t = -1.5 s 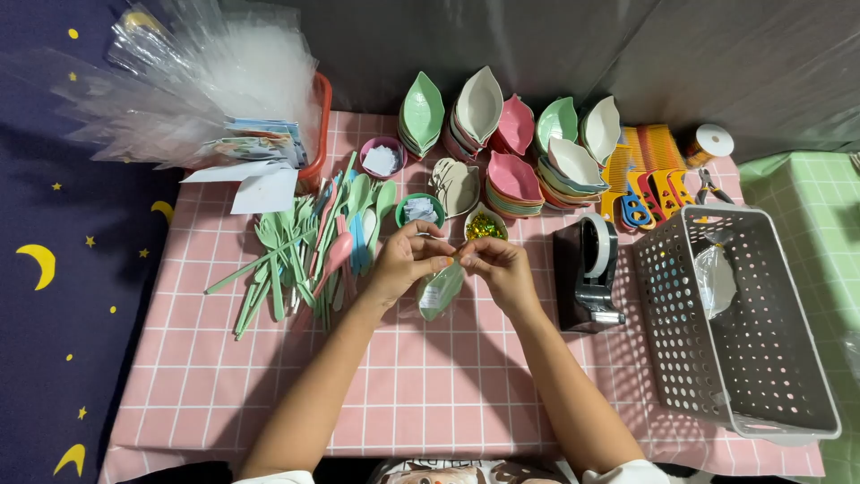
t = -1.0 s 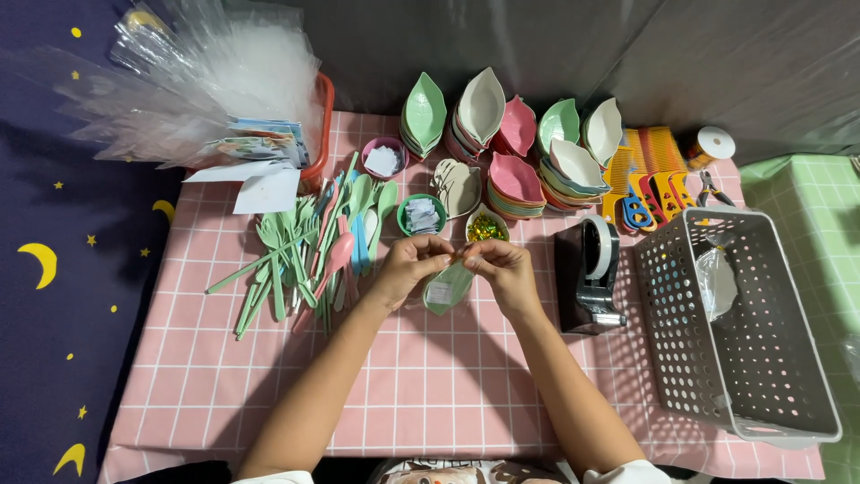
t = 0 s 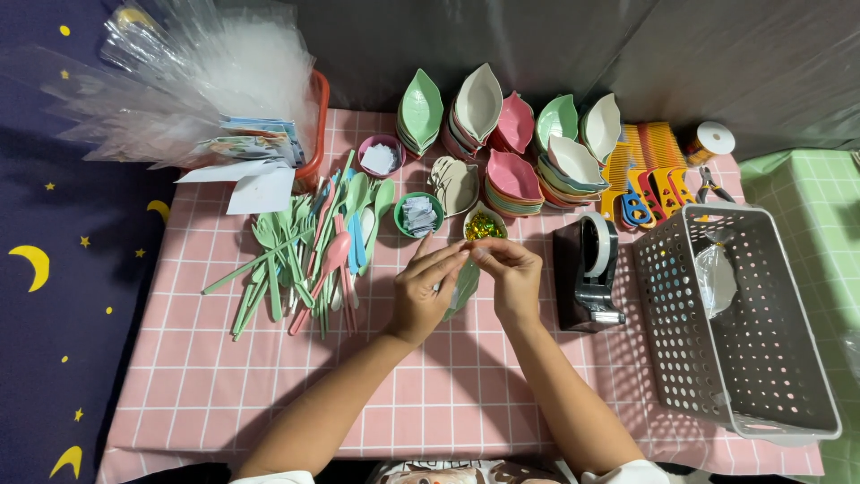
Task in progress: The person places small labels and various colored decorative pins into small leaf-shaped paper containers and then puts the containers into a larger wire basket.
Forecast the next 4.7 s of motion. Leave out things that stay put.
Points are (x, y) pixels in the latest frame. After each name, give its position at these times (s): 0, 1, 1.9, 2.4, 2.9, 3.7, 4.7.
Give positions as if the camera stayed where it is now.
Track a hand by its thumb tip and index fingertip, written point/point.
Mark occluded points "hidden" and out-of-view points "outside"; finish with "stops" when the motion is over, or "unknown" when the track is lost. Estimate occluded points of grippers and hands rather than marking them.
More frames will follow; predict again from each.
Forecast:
green leaf-shaped dish in clear bag with label: (462, 285) (460, 285) (455, 301) (452, 300) (460, 298) (453, 290) (448, 292)

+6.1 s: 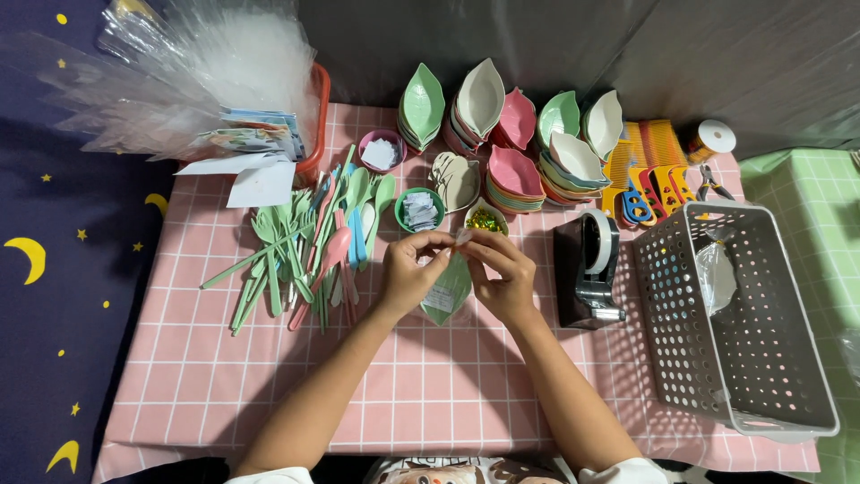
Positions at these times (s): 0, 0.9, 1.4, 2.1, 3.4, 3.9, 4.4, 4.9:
right hand: (469, 247)/(457, 247) (479, 248)/(472, 237) (470, 244)/(481, 227) (483, 240)/(515, 224) (478, 236)/(474, 236) (463, 244)/(466, 238) (459, 246)/(462, 243) (453, 249)/(457, 244)

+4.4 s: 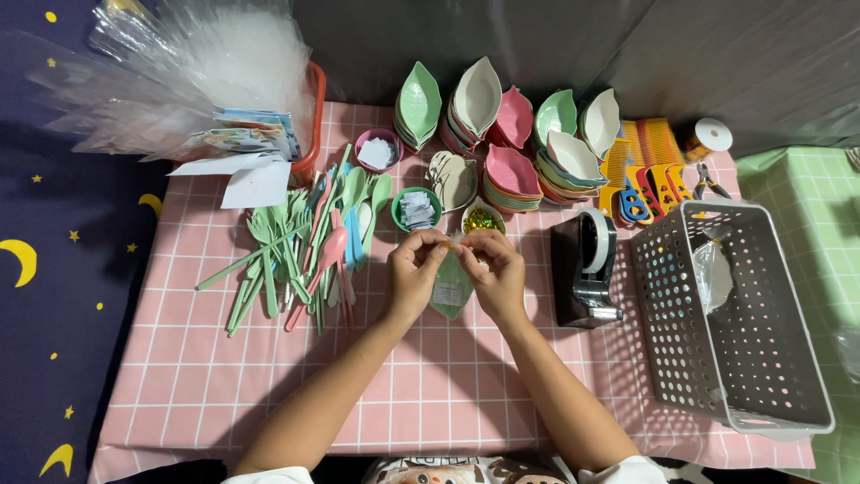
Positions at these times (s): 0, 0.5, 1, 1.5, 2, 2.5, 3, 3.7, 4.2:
green leaf-shaped dish in clear bag with label: (449, 284) (448, 286) (448, 290) (456, 288) (456, 293) (454, 292) (463, 294) (452, 295) (452, 297)
left hand: (445, 242)/(448, 242) (445, 239)/(445, 240) (444, 239)/(440, 239) (463, 251)/(444, 228) (452, 244)/(437, 240) (447, 242)/(463, 241) (459, 259)/(452, 228) (467, 254)/(467, 244) (463, 250)/(462, 250)
right hand: (455, 246)/(459, 243) (450, 249)/(454, 244) (452, 249)/(452, 249) (457, 246)/(460, 245) (458, 248)/(459, 248) (455, 246)/(458, 246) (469, 243)/(472, 245) (470, 243)/(471, 235) (470, 244)/(484, 233)

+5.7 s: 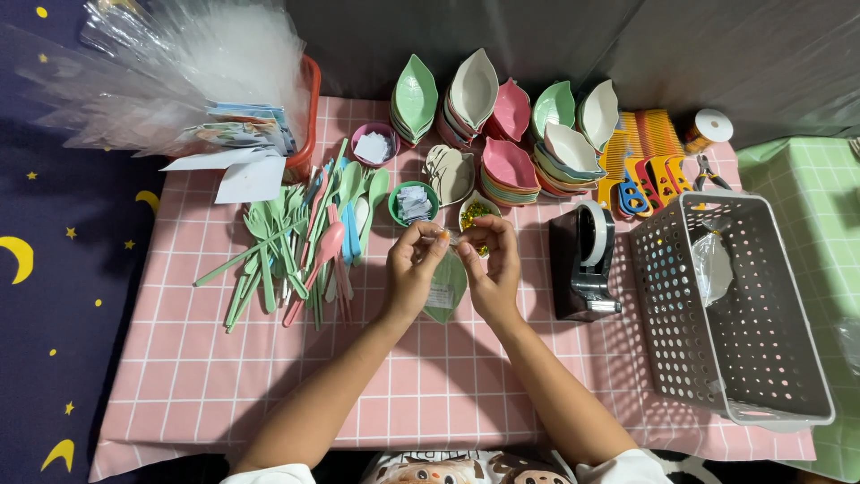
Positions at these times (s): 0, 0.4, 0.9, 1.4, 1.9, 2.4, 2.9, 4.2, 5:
left hand: (446, 235)/(445, 239) (440, 235)/(445, 241) (453, 243)/(442, 229) (461, 250)/(458, 248) (464, 253)/(460, 253) (461, 250)/(456, 248) (435, 238)/(435, 240) (448, 244)/(433, 233) (443, 238)/(424, 224)
right hand: (459, 242)/(476, 219) (454, 244)/(475, 224) (457, 242)/(481, 219) (461, 242)/(465, 229) (466, 236)/(463, 238) (467, 233)/(461, 237) (479, 234)/(492, 213) (447, 248)/(473, 213) (444, 253)/(467, 217)

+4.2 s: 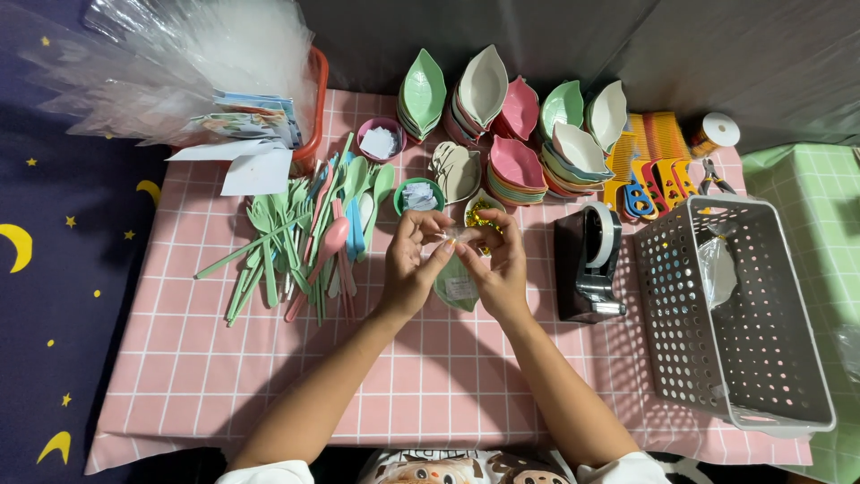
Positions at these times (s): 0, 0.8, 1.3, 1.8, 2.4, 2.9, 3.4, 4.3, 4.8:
green leaf-shaped dish in clear bag with label: (457, 280) (457, 280) (457, 282) (458, 278) (473, 266) (494, 250) (493, 251) (468, 191) (465, 203)
left hand: (455, 242)/(439, 231) (449, 236)/(430, 221) (447, 231)/(434, 222) (448, 233)/(444, 230) (465, 240)/(467, 232) (465, 260)/(459, 255) (452, 269)/(441, 267) (443, 192)/(454, 185) (434, 213)/(441, 201)
right hand: (452, 245)/(479, 211) (450, 251)/(474, 215) (449, 252)/(472, 216) (456, 245)/(480, 212) (488, 227)/(520, 202) (526, 214)/(558, 199) (525, 214)/(557, 198) (497, 219)/(498, 210) (505, 228)/(501, 234)

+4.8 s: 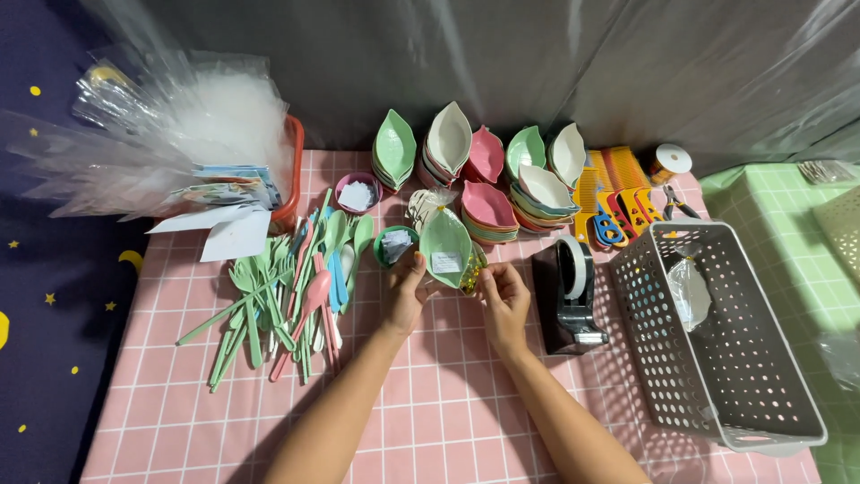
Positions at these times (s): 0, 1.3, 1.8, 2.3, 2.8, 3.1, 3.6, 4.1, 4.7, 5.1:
green leaf-shaped dish in clear bag with label: (445, 246) (467, 250) (472, 250) (463, 253) (438, 252) (447, 260) (450, 261) (452, 259) (466, 255) (481, 253)
left hand: (415, 259)/(422, 246) (442, 266)/(448, 269) (430, 270)/(434, 285) (458, 299)/(452, 251) (441, 273)/(428, 249) (441, 271)/(440, 260) (449, 268)/(449, 267) (447, 299)/(442, 237) (471, 347)/(453, 249) (468, 345)/(453, 256)
right hand: (484, 268)/(480, 274) (481, 272)/(494, 245) (484, 272)/(499, 246) (467, 283)/(490, 258) (464, 296)/(460, 280) (495, 266)/(501, 250) (490, 271)/(523, 249) (462, 288)/(468, 261) (460, 285)/(487, 252) (499, 264)/(526, 247)

